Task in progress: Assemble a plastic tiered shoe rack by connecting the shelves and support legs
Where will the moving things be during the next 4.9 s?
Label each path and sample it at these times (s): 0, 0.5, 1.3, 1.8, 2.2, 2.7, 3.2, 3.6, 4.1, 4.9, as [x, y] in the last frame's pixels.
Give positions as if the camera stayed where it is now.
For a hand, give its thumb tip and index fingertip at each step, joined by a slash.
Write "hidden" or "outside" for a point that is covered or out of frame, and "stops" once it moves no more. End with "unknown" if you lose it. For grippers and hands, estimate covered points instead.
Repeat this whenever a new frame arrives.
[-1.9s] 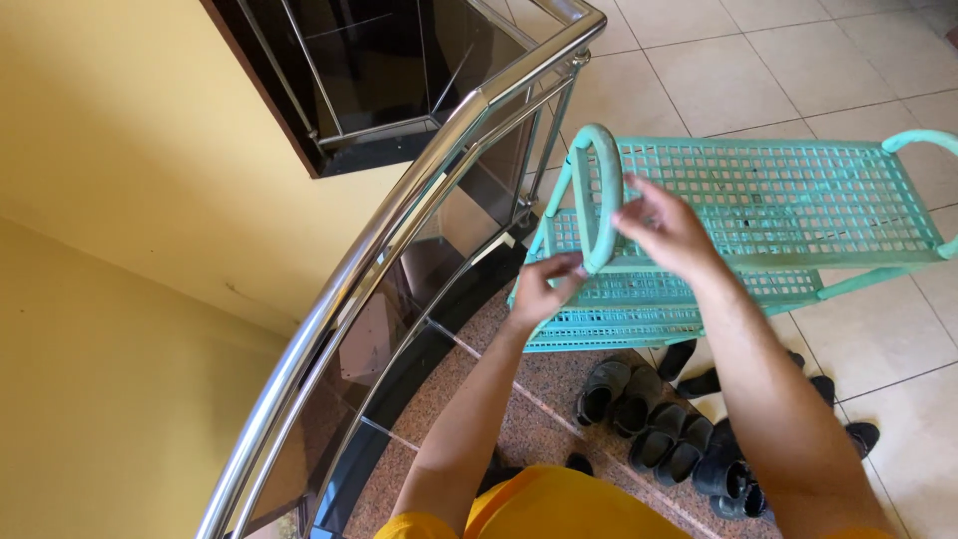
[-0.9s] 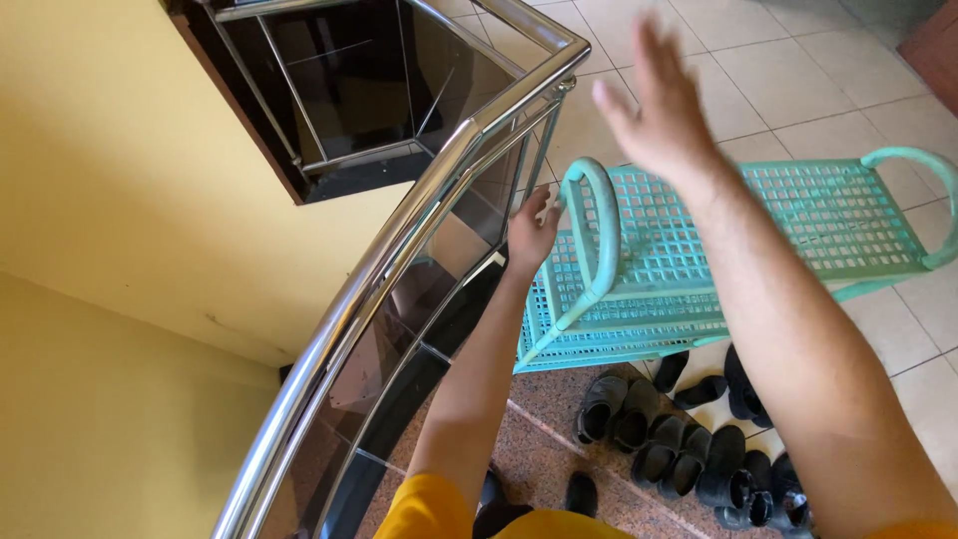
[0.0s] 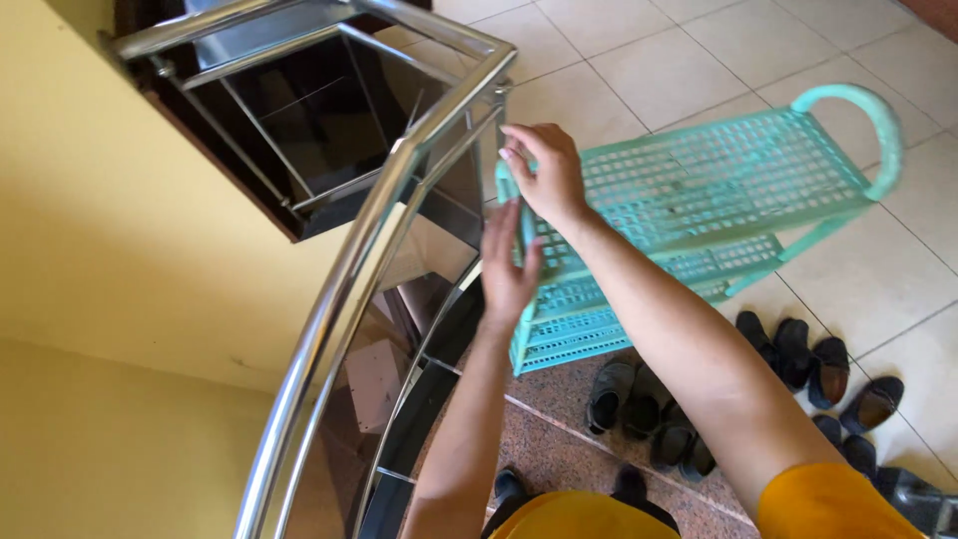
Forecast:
turquoise plastic tiered shoe rack: [681, 225] [712, 237] [662, 217] [665, 239] [680, 231] [643, 241] [649, 242] [639, 244] [641, 236] [569, 224]
left hand: [541, 236]/[519, 200] [706, 231]/[708, 190] [801, 223]/[819, 177] [816, 222]/[857, 158] [777, 243]/[835, 183] [447, 233]/[445, 245] [447, 237]/[461, 233] [447, 248]/[468, 262] [503, 231]/[458, 214] [448, 161]/[403, 129]
right hand: [504, 148]/[501, 130] [805, 119]/[841, 60] [789, 113]/[803, 73] [902, 94]/[875, 75] [856, 150]/[865, 121] [827, 161]/[850, 128] [826, 157]/[834, 126] [806, 152]/[821, 120] [805, 158]/[828, 128] [783, 84]/[795, 49]

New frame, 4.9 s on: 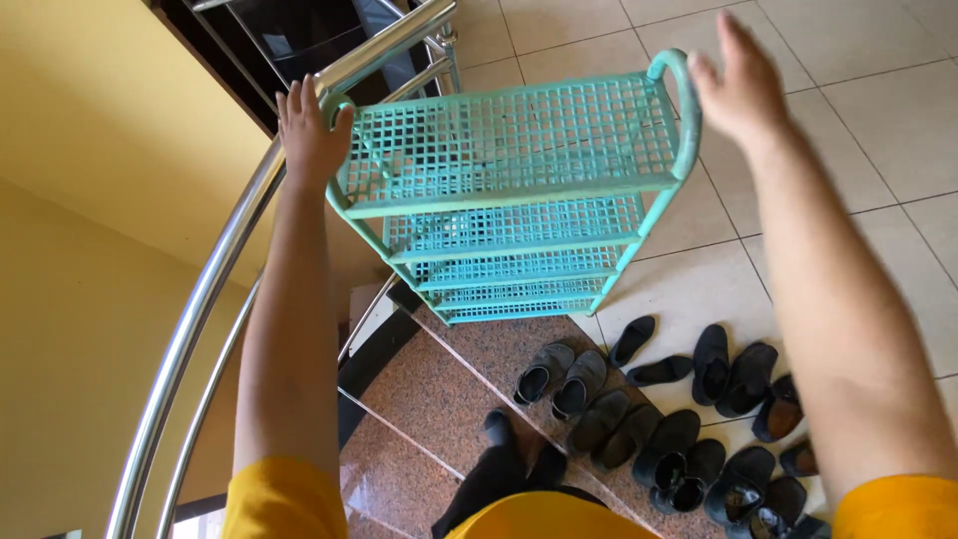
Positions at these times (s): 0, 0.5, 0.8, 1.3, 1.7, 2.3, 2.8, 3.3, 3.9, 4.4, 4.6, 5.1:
turquoise plastic tiered shoe rack: [506, 187] [532, 208] [534, 211] [538, 206] [556, 198] [558, 203] [555, 206] [541, 191] [538, 184] [536, 176] stops
left hand: [346, 109]/[308, 74] [371, 101]/[341, 78] [370, 79]/[339, 50] [373, 72]/[337, 41] [380, 86]/[324, 52] [378, 108]/[315, 72] [391, 105]/[321, 60] [395, 113]/[337, 80] [387, 110]/[339, 81] [387, 113]/[342, 84] [385, 110]/[340, 83] [381, 114]/[342, 91]
right hand: [694, 56]/[719, 16] [690, 85]/[714, 46] [696, 86]/[717, 48] [700, 84]/[720, 46] [713, 74]/[733, 37] [715, 71]/[737, 37] [692, 88]/[698, 52] unknown

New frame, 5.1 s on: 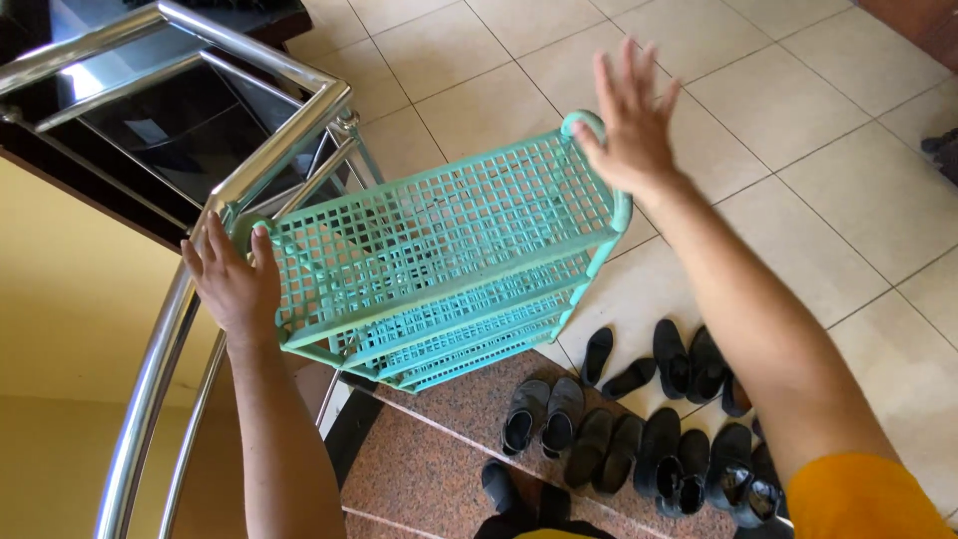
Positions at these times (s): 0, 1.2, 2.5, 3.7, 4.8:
turquoise plastic tiered shoe rack: [439, 262] [440, 282] [442, 283] [428, 280] [438, 288]
left hand: [260, 228]/[210, 213] [433, 317]/[454, 326] [341, 221]/[316, 225] [464, 180]/[453, 161] [252, 251]/[208, 231]
right hand: [576, 117]/[607, 50] [398, 198]/[382, 200] [442, 315]/[433, 238] [510, 310]/[533, 262] [569, 170]/[576, 164]

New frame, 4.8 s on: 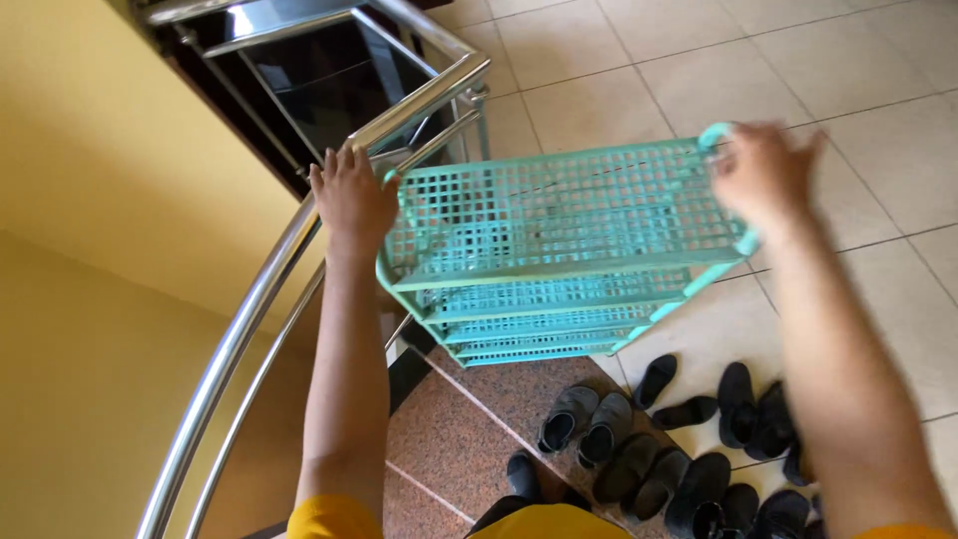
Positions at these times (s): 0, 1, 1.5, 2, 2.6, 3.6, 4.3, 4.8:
turquoise plastic tiered shoe rack: [554, 247] [582, 237] [578, 238] [571, 235] [495, 296] stops
left hand: [400, 174]/[366, 148] [435, 134]/[397, 95] [436, 135]/[399, 98] [423, 132]/[386, 97] [709, 193]/[681, 122] [740, 120]/[692, 109] [747, 4]/outside [659, 11]/[666, 24]
right hand: [717, 154]/[724, 149] [733, 106]/[750, 76] [735, 113]/[746, 94] [737, 124]/[744, 96] [650, 220]/[677, 159] [783, 103]/[777, 61] [778, 11]/outside outside

